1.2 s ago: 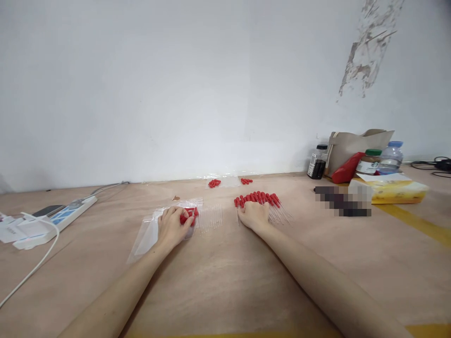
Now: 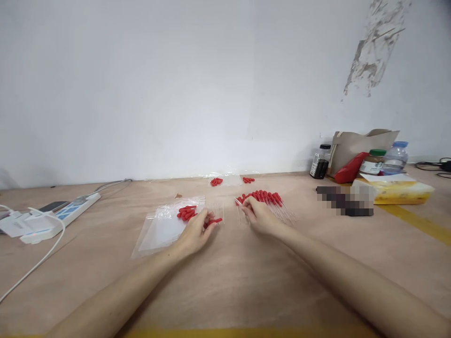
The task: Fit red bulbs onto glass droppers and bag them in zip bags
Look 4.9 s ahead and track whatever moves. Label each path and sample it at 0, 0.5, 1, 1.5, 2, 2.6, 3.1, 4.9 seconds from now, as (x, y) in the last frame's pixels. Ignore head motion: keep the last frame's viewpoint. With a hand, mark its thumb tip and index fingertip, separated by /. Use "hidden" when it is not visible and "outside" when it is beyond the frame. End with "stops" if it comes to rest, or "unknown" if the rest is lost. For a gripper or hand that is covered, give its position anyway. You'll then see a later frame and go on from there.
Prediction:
red rubber bulb: (216, 221) (223, 230) (225, 232) (227, 237) (225, 241) (235, 216) (243, 197) hidden
glass dropper tube: (243, 207) (240, 230) (239, 232) (239, 235) (239, 239) (246, 225) (247, 207) hidden
left hand: (214, 221)/(216, 217) (226, 233)/(227, 233) (228, 233)/(232, 234) (231, 238)/(234, 241) (233, 241)/(234, 244) (218, 230)/(220, 215) (197, 219)/(199, 217) (207, 197)/(206, 198)
right hand: (244, 207)/(241, 208) (249, 233)/(245, 235) (246, 235)/(243, 237) (246, 234)/(241, 236) (242, 238)/(239, 242) (250, 224)/(250, 231) (243, 202)/(246, 207) (255, 219)/(252, 217)

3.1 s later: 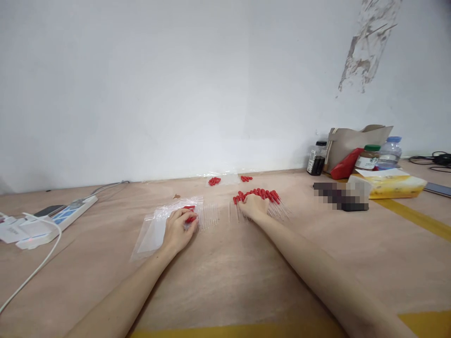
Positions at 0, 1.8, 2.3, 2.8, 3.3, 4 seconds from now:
red rubber bulb: hidden (201, 196) (224, 229) (226, 235) (224, 242) (227, 238)
glass dropper tube: hidden (251, 213) (239, 231) (238, 234) (239, 239) (240, 239)
left hand: (196, 219)/(197, 217) (205, 197)/(204, 198) (226, 230)/(230, 231) (230, 235)/(232, 238) (233, 241)/(233, 244) (229, 241)/(233, 229)
right hand: (242, 201)/(244, 206) (254, 218)/(251, 216) (247, 233)/(243, 235) (246, 234)/(241, 238) (245, 238)/(244, 242) (245, 241)/(248, 245)

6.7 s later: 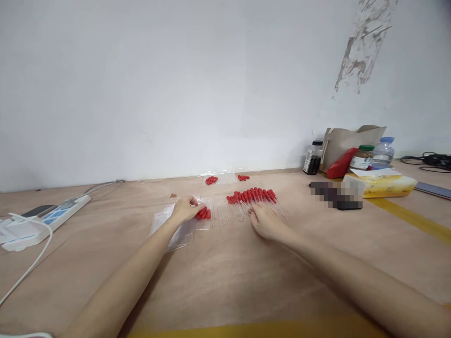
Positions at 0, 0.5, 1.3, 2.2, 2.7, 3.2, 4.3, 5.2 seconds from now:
red rubber bulb: (197, 205) (220, 229) (222, 231) (225, 238) (224, 235) (270, 190) hidden hidden
glass dropper tube: (249, 210) (249, 219) (238, 231) (238, 237) (235, 236) (278, 199) hidden hidden
red rubber bulb: hidden hidden hidden hidden hidden hidden (196, 210) (202, 204)
left hand: (204, 205)/(197, 207) (216, 227)/(215, 227) (225, 233)/(226, 235) (230, 240)/(232, 242) (227, 238)/(231, 236) (204, 222)/(206, 215) (205, 208)/(200, 209) (205, 205)/(203, 207)
right hand: (253, 214)/(250, 217) (252, 221)/(250, 224) (247, 234)/(242, 235) (248, 236)/(243, 239) (242, 239)/(244, 242) (272, 200)/(273, 203) (241, 207)/(242, 211) (228, 205)/(230, 204)

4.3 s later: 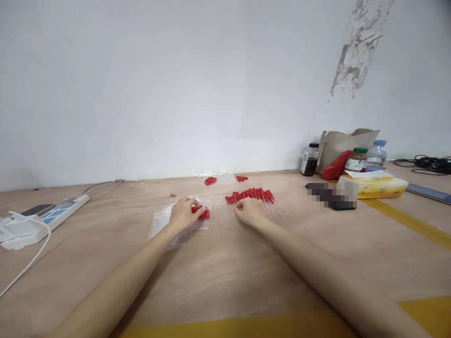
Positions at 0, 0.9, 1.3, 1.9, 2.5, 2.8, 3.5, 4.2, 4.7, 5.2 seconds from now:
red rubber bulb: (195, 209) (202, 203) (224, 215) (227, 231) (228, 237) (228, 240) (226, 243) (255, 196) (272, 196) (271, 198)
glass dropper tube: hidden hidden (248, 202) (242, 228) (240, 237) (240, 237) (239, 242) (262, 204) (278, 206) (277, 207)
left hand: (204, 207)/(199, 208) (204, 204)/(202, 206) (223, 219)/(229, 214) (230, 235)/(230, 233) (232, 238)/(236, 239) (232, 241)/(236, 243) (233, 245)/(235, 245) (220, 233)/(224, 220) (220, 235)/(224, 236) (221, 235)/(223, 238)
right hand: (240, 206)/(241, 211) (226, 204)/(228, 204) (254, 208)/(249, 204) (250, 233)/(245, 232) (248, 237)/(241, 238) (248, 237)/(240, 237) (246, 240)/(243, 244) (262, 208)/(258, 207) (272, 199)/(270, 198) (268, 199)/(266, 200)

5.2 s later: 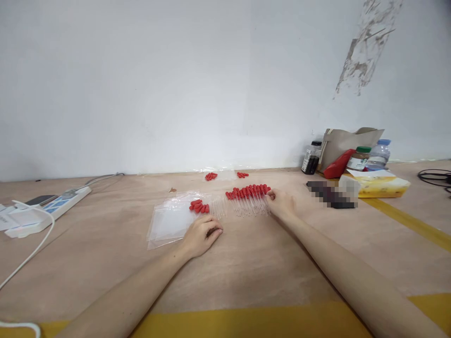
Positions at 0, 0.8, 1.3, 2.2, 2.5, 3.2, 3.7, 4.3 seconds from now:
red rubber bulb: hidden (204, 209) (224, 227) (230, 230) (230, 230) (233, 238) (231, 239) (251, 194)
glass dropper tube: hidden hidden (242, 199) (244, 228) (243, 230) (244, 237) (242, 238) (255, 203)
left hand: (220, 230)/(222, 233) (208, 210)/(209, 210) (218, 227)/(224, 225) (232, 233)/(235, 233) (233, 233)/(236, 233) (237, 242)/(238, 243) (235, 239)/(237, 240) (211, 220)/(213, 215)
right hand: (268, 196)/(266, 197) (226, 206)/(226, 203) (247, 207)/(244, 207) (254, 232)/(249, 231) (254, 234)/(246, 233) (253, 237)/(247, 239) (246, 237)/(242, 240) (252, 203)/(255, 211)

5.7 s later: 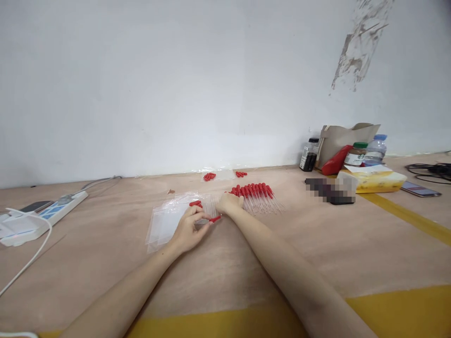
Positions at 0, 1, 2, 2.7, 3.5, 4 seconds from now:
red rubber bulb: (214, 219) (226, 226) (225, 230) (225, 239) (226, 237) (231, 198)
glass dropper tube: hidden (241, 225) (239, 231) (240, 236) (237, 236) (240, 209)
left hand: (210, 221)/(212, 219) (228, 229)/(233, 228) (230, 235)/(231, 230) (232, 241)/(234, 239) (230, 238)/(233, 238) (207, 215)/(207, 209)
right hand: (221, 205)/(223, 205) (251, 228)/(245, 229) (248, 236)/(244, 237) (247, 236)/(244, 239) (243, 236)/(245, 243) (243, 213)/(244, 220)

